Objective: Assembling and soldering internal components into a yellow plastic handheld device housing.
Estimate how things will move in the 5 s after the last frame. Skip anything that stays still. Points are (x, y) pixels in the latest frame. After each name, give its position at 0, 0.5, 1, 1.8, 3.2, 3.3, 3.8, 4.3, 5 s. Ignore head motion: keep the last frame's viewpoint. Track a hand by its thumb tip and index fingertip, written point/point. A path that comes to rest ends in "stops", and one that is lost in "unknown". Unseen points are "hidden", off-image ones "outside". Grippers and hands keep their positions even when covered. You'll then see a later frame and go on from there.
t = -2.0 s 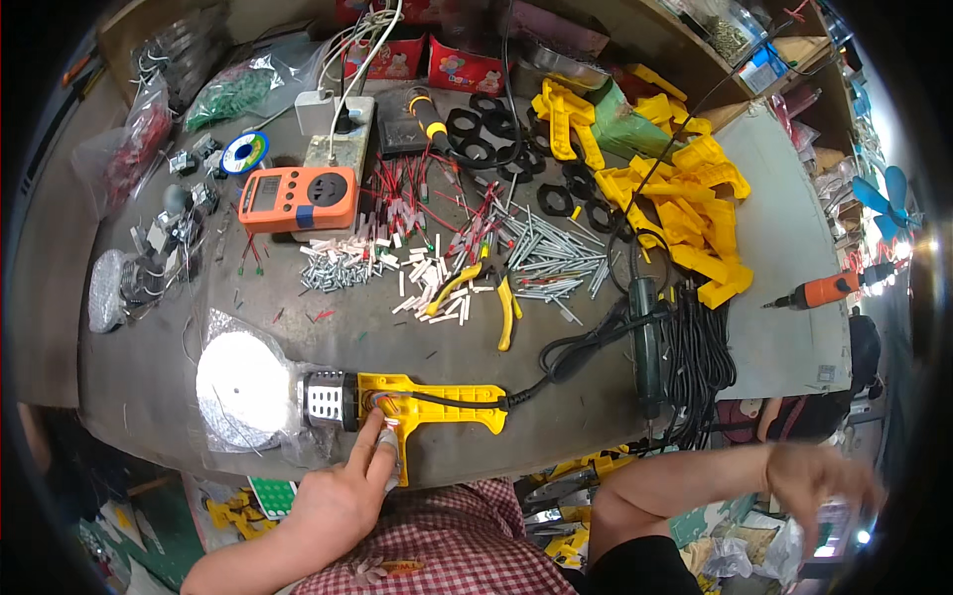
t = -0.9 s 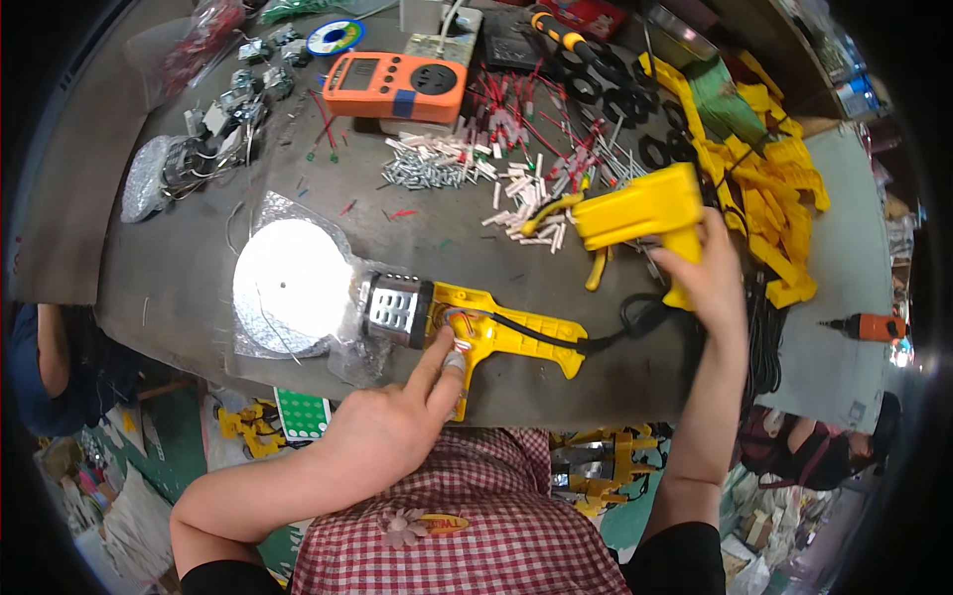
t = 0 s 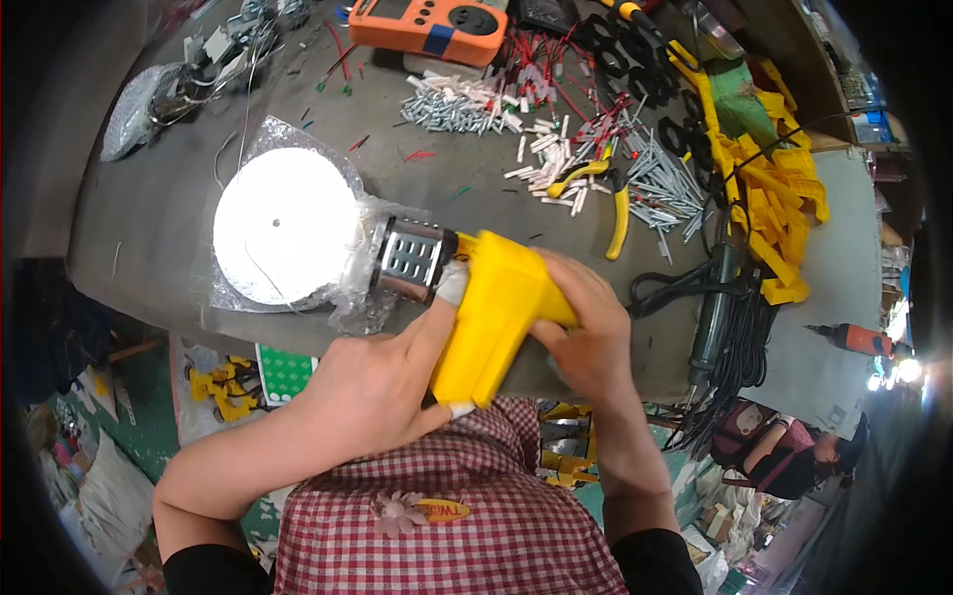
yellow heating tool with round metal plate: (444, 265) (444, 265) (353, 249) (445, 287) stops
yellow plastic housing cover: (503, 305) (493, 248) (503, 276) (490, 279) stops
left hand: (451, 402)/(446, 281) (485, 366)/(543, 254) (486, 293)/(491, 219) (412, 132)/(417, 114) (427, 391)/(444, 376) (442, 385)/(462, 369) (470, 383)/(491, 353) (498, 317)/(500, 232) (386, 175)/(405, 160)
right hand: (531, 325)/(543, 259) (516, 320)/(539, 251) (514, 291)/(520, 249) (516, 147)/(514, 129) (504, 283)/(492, 252) (511, 224)/(500, 204) (491, 206)/(479, 188) (511, 256)/(493, 230) (587, 256)/(591, 238)

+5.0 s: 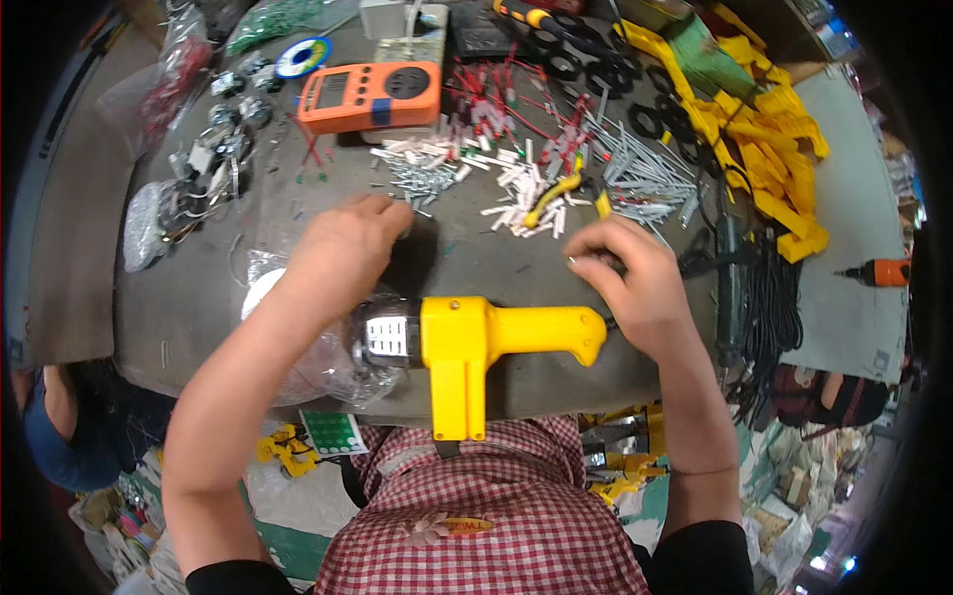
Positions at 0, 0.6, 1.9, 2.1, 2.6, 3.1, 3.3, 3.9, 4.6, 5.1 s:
yellow plastic housing cover: (479, 339) (479, 339) (479, 339) (479, 339) (479, 339) (479, 339) (479, 339) (479, 339) (475, 348) (515, 354)
long silver screw: hidden hidden hidden (596, 258) (622, 371) (603, 383) (588, 423) (516, 398) (493, 359) hidden
long silver screw: hidden hidden (664, 199) (646, 224) (689, 328) hidden hidden hidden hidden hidden
short silver screw: (570, 260) (592, 349) (595, 348) (595, 348) (595, 348) (595, 348) (595, 348) (595, 348) hidden hidden
left hand: (382, 242)/(394, 224) (577, 328)/(593, 292) (578, 232)/(583, 190) (616, 216)/(599, 147) (476, 287)/(487, 236) (527, 389)/(566, 357) (545, 430)/(590, 407) (508, 304)/(540, 288) (437, 371)/(421, 289) (503, 386)/(542, 304)
right hand: (578, 276)/(578, 257) (586, 368)/(593, 346) (649, 208)/(654, 202) (633, 225)/(639, 215) (665, 332)/(670, 323) (614, 396)/(618, 384) (571, 427)/(580, 397) (548, 418)/(547, 391) (508, 358)/(523, 308) (567, 347)/(568, 315)

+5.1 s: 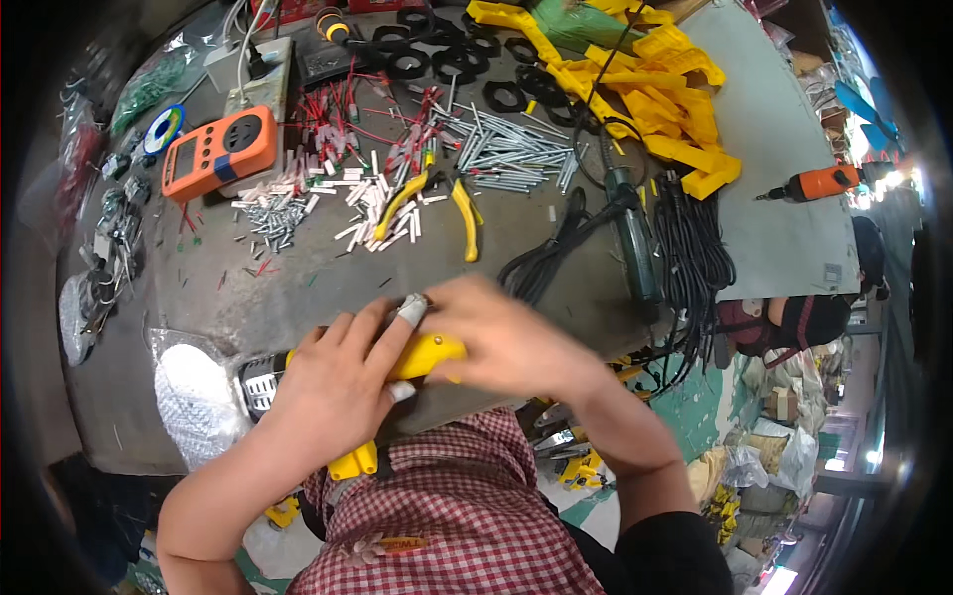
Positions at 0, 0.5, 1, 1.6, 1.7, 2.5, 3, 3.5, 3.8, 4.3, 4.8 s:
yellow heating tool with round metal plate: (280, 378) (322, 375) (331, 372) (333, 379) (333, 376) (374, 328) (341, 368) (347, 361) (345, 362) (324, 394) (331, 392)
yellow plastic housing cover: (390, 372) (412, 372) (417, 373) (418, 366) (416, 366) (465, 317) (440, 331) (442, 332) (436, 337) (426, 354) (420, 380)
dark green electric screwdriver: (633, 241) (729, 259) (658, 343) (672, 370) (638, 355) (623, 528) (552, 529) (493, 551) (486, 521) (576, 542) (612, 302)
left hand: (403, 401)/(415, 314) (428, 382)/(449, 321) (454, 379)/(459, 326) (461, 380)/(467, 324) (460, 379)/(467, 324) (485, 307)/(493, 257) (420, 369)/(413, 269) (414, 370)/(431, 294) (397, 353)/(441, 316) (379, 375)/(424, 338) (372, 425)/(339, 321)
right hand: (458, 350)/(452, 317) (713, 251)/(715, 209) (576, 410)/(583, 274) (645, 445)/(673, 239) (617, 448)/(640, 257) (585, 563)/(560, 444) (514, 558)/(497, 436) (463, 572)/(465, 436) (494, 567)/(454, 450) (564, 589)/(586, 352) (679, 273)/(647, 245)

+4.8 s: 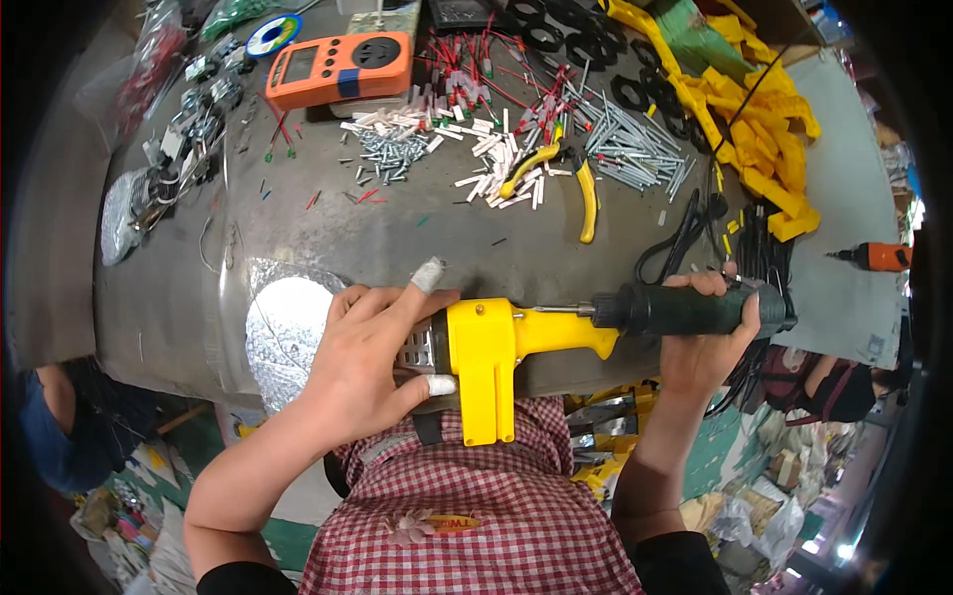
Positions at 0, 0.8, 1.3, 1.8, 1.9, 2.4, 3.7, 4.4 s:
dark green electric screwdriver: (691, 311) (660, 302) (659, 295) (662, 296) (677, 313) (666, 331) (658, 342) (659, 295)
left hand: (437, 386)/(437, 270) (430, 382)/(443, 285) (422, 383)/(455, 287) (423, 388)/(446, 282) (429, 387)/(443, 279) (422, 385)/(439, 281) (418, 375)/(456, 295) (427, 380)/(441, 281)
right hand: (756, 298)/(732, 264) (727, 283)/(704, 254) (725, 270)/(696, 245) (733, 272)/(705, 239) (740, 288)/(715, 253) (734, 311)/(710, 274) (723, 328)/(706, 292) (735, 283)/(710, 230)

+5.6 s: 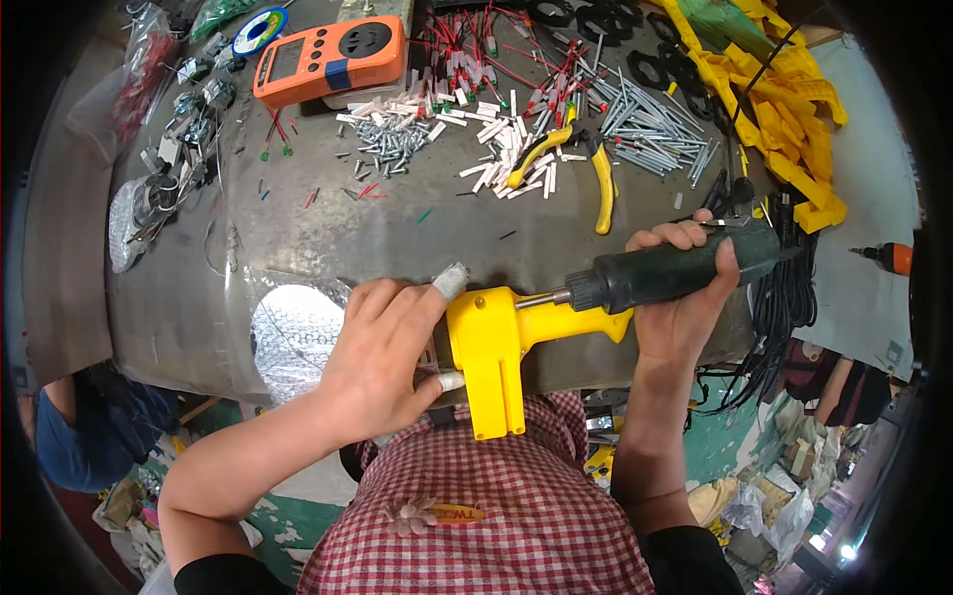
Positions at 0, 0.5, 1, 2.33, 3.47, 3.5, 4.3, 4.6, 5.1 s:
yellow heating tool with round metal plate: (441, 339) (437, 340) (433, 340) (440, 335) (446, 329) (445, 327) (446, 251) (433, 221) (439, 221)
yellow plastic housing cover: (503, 338) (501, 340) (501, 336) (506, 333) (513, 332) (512, 330) (521, 244) (503, 217) (509, 208)
dark green electric screwdriver: (673, 271) (678, 276) (694, 320) (671, 316) (755, 233) (750, 230) (744, 245) stops
yellow-handled pliers: (575, 155) (575, 155) (575, 155) (575, 155) (575, 155) (575, 155) (651, 354) (560, 380) (429, 311)
left hand: (431, 373)/(455, 278) (431, 375)/(447, 275) (430, 374)/(439, 263) (423, 373)/(455, 283) (381, 391)/(358, 299) (379, 390)/(361, 297) (329, 253)/(346, 223) (314, 202)/(356, 174) (319, 208)/(356, 171)
right hand: (729, 246)/(707, 216) (762, 273)/(718, 212) (776, 312)/(742, 252) (734, 303)/(715, 263) (743, 205)/(762, 190) (728, 193)/(745, 181) (644, 358)/(656, 329) (540, 380)/(557, 367) (451, 367)/(451, 344)

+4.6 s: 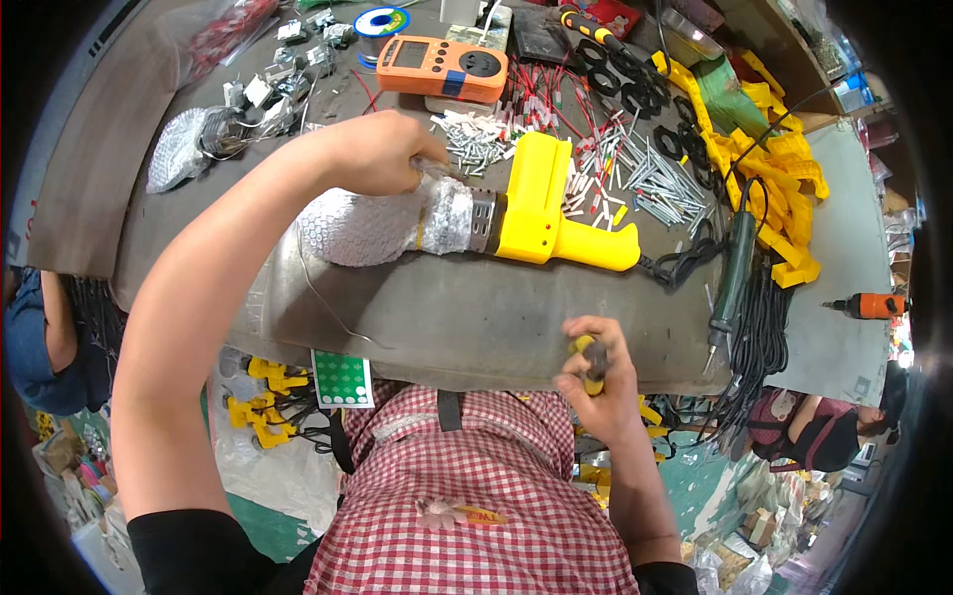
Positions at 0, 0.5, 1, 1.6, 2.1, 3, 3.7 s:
yellow heating tool with round metal plate: (496, 223) (500, 225) (500, 251) (492, 305) (492, 307) (470, 315) (476, 319)
yellow plastic housing cover: (554, 231) (560, 225) (564, 250) (549, 312) (548, 316) (533, 327) (533, 329)
dark green electric screwdriver: (734, 275) (734, 275) (734, 275) (734, 275) (734, 275) (728, 270) (677, 341)
yellow-handled pliers: (591, 360) (512, 273) (672, 298) (529, 404) (508, 410) (609, 191) (609, 191)
left hand: (402, 178)/(438, 169) (400, 186)/(435, 167) (411, 269)/(422, 246) (450, 351)/(452, 279) (460, 341)/(497, 265) (461, 352)/(486, 280) (464, 358)/(500, 269)
right hand: (558, 377)/(574, 367) (499, 341)/(500, 322) (599, 399)/(584, 328) (517, 476)/(497, 452) (490, 475)/(486, 440) (712, 294)/(745, 277) (740, 319)/(722, 287)

